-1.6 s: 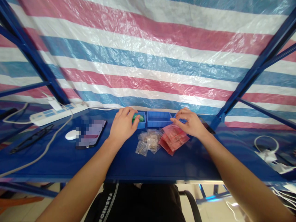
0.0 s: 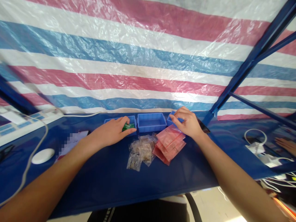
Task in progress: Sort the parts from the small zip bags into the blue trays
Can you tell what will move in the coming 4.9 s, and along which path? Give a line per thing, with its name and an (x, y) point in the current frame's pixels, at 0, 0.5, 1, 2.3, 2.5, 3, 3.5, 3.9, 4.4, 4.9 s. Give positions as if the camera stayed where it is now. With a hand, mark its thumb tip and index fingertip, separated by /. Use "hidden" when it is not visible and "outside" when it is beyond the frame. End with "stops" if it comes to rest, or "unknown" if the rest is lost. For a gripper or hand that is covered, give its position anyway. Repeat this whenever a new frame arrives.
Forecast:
bunch of dark green zip bags: (128, 126) (128, 129) (123, 127) (131, 147) (123, 155) stops
bunch of light green zip bags: hidden hidden hidden (133, 139) (133, 139) (134, 134) (135, 130) (134, 130) (132, 129) (147, 147)
left hand: (136, 130)/(130, 125) (136, 131)/(133, 127) (132, 126)/(130, 123) (129, 157)/(140, 145) (130, 135)/(132, 126) (139, 126)/(137, 123) (142, 129)/(136, 126) (142, 130)/(135, 127) (138, 120)/(134, 121) (151, 148)/(149, 135)

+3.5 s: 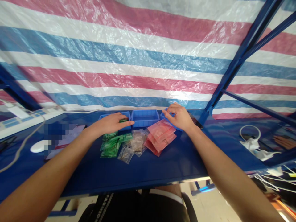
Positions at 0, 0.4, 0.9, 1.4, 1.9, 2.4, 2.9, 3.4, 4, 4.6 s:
bunch of light green zip bags: (123, 120) (122, 120) (120, 119) (131, 133) (134, 143) stops
small pale green zip bag: hidden hidden hidden hidden hidden hidden hidden (117, 118) (129, 126) (135, 136)
left hand: (134, 123)/(129, 121) (133, 124)/(129, 122) (129, 114)/(127, 116) (139, 139)/(140, 128) (129, 122)/(127, 118) (129, 127)/(128, 121) (129, 127)/(125, 127) (128, 119)/(119, 125) (138, 126)/(138, 123) (123, 124)/(124, 121)

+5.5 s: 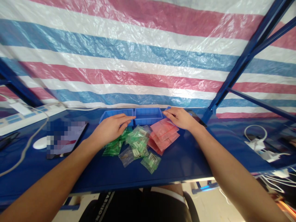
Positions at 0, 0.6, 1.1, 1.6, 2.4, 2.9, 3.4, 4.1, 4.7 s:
pink zip bag: (165, 129) (165, 129) (165, 129) (165, 129) (165, 129) (163, 130) (159, 117) (147, 120) (145, 119)
left hand: (130, 123)/(136, 117) (132, 122)/(138, 116) (135, 121)/(138, 118) (132, 122)/(137, 117) (134, 122)/(137, 115) (137, 123)/(139, 118) (142, 127)/(146, 119) (141, 121)/(139, 109) (139, 120)/(137, 108)

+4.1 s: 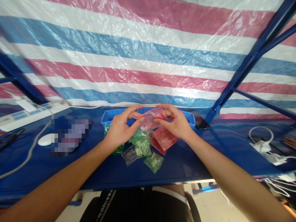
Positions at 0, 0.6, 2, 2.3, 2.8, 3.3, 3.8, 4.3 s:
pink zip bag: (151, 118) (149, 117) (150, 117) (149, 118) (149, 117) (153, 115) (154, 111) (144, 115)
left hand: (144, 120)/(143, 107) (143, 119)/(140, 107) (145, 122)/(138, 116) (147, 125)/(150, 120) (147, 124)/(149, 121) (149, 128)/(150, 123) (147, 124)/(149, 115) (148, 125)/(146, 116)
right hand: (155, 121)/(156, 108) (154, 122)/(155, 109) (157, 116)/(158, 109) (157, 117)/(157, 105) (154, 131)/(145, 118) (156, 127)/(150, 112) (156, 124)/(151, 104) (157, 133)/(145, 124)

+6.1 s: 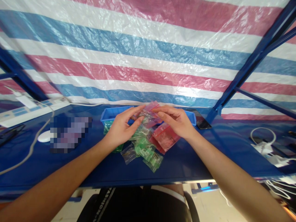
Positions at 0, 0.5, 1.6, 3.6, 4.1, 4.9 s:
pink zip bag: (150, 113) (148, 113) (133, 109) (151, 116) stops
left hand: (145, 120)/(146, 107) (151, 128)/(148, 108) (133, 115)/(131, 109) unknown
right hand: (158, 115)/(152, 112) (155, 122)/(148, 110) (158, 118)/(153, 106) (167, 107)/(166, 104) (167, 107)/(167, 104) (162, 117)/(159, 117)

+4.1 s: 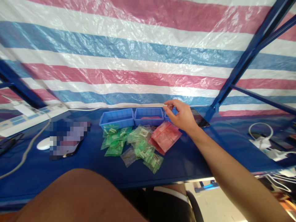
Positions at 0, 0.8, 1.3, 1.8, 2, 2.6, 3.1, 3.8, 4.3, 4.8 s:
small pale green zip bag: (141, 134) (141, 134) (141, 134) (141, 134) (141, 134) (141, 134) (141, 133) (142, 123) (142, 117) (144, 116)
right hand: (164, 108)/(163, 105) (160, 118)/(157, 118) (159, 120)/(155, 119) (155, 121)/(154, 120) (155, 120)/(154, 120) (152, 135)/(150, 130) (140, 137)/(137, 133) (143, 124)/(143, 122) (142, 122)/(148, 116) (144, 120)/(148, 109)

